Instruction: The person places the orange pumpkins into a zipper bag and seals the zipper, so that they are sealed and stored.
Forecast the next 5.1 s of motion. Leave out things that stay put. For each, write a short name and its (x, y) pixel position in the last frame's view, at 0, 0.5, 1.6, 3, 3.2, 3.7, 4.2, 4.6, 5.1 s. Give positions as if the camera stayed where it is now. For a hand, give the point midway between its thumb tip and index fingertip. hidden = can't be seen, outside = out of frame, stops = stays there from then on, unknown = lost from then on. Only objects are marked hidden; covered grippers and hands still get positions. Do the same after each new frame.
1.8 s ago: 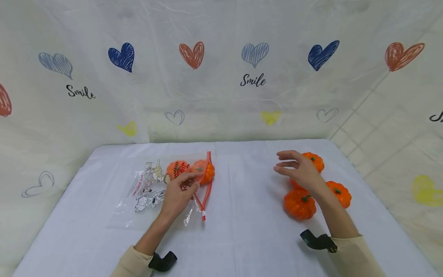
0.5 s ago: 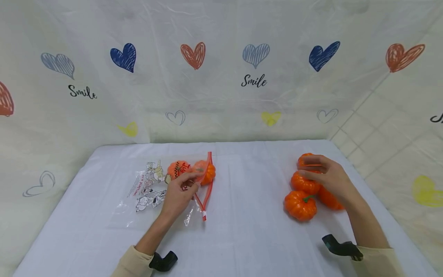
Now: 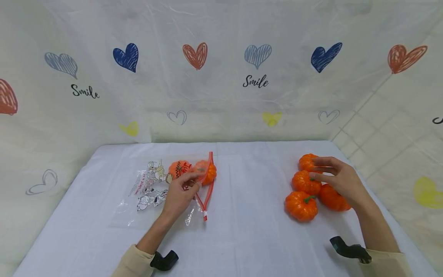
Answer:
small orange pumpkin: (306, 183) (306, 183) (290, 180) (284, 169) (281, 168) (274, 167) (261, 168) (254, 170) (246, 170)
right hand: (318, 167) (322, 171) (301, 175) (291, 166) (289, 164) (282, 163) (269, 163) (260, 167) (256, 169)

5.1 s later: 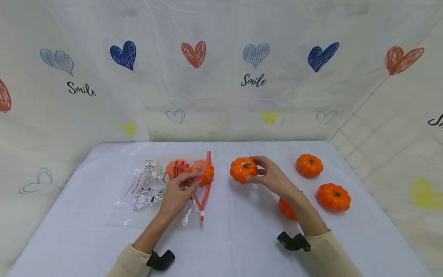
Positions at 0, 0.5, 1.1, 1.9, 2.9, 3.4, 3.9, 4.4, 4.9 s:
small orange pumpkin: (244, 170) (237, 172) (230, 176) (223, 176) (214, 176) (210, 176) (206, 174) (203, 173) (201, 172)
small orange pumpkin: (202, 172) (202, 172) (202, 172) (199, 172) (191, 169) (187, 168) (183, 168) (180, 167) (178, 167)
small orange pumpkin: (177, 170) (177, 170) (177, 170) (174, 170) (167, 169) (163, 169) (160, 169) (156, 170) (153, 170)
right hand: (253, 168) (247, 170) (240, 174) (234, 175) (226, 175) (221, 175) (218, 172) stops

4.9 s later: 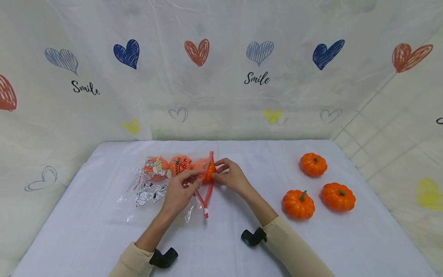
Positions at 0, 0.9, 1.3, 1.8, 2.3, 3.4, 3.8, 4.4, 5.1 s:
right hand: (219, 171) (217, 169) (215, 168) (216, 169) (228, 166) (265, 165) (275, 168) (294, 175) (306, 186)

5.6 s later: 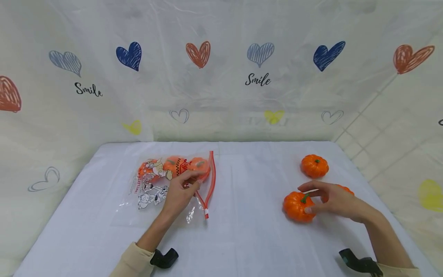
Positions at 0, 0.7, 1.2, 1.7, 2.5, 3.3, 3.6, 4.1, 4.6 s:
small orange pumpkin with long stem: (300, 207) (291, 203) (285, 197) (280, 191) (271, 189) (260, 186) (255, 183) (248, 181) (240, 181)
right hand: (309, 200) (302, 201) (295, 195) (291, 189) (281, 188) (270, 184) (266, 182) (259, 179) (251, 179)

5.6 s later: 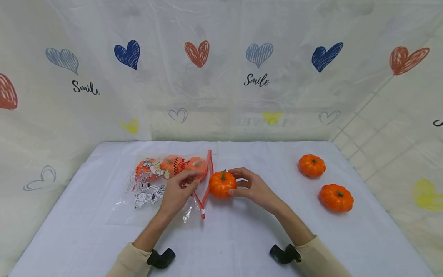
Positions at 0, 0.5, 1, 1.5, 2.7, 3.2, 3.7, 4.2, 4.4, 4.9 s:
small orange pumpkin with long stem: (222, 185) (217, 186) (214, 190) (210, 193) (206, 192) (202, 193) (200, 193) stops
right hand: (234, 182) (229, 183) (226, 186) (221, 190) (215, 190) (212, 191) (210, 191) (210, 191) (210, 190) (227, 182)

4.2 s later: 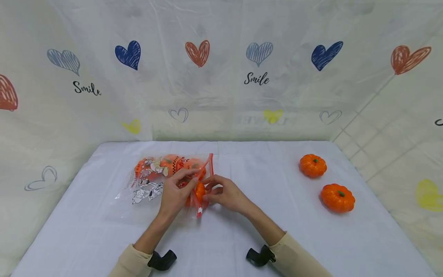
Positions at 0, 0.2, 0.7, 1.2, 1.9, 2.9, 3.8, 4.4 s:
right hand: (208, 192) (209, 191) (225, 183) (249, 174) (271, 166) (303, 165) (334, 172) (348, 179)

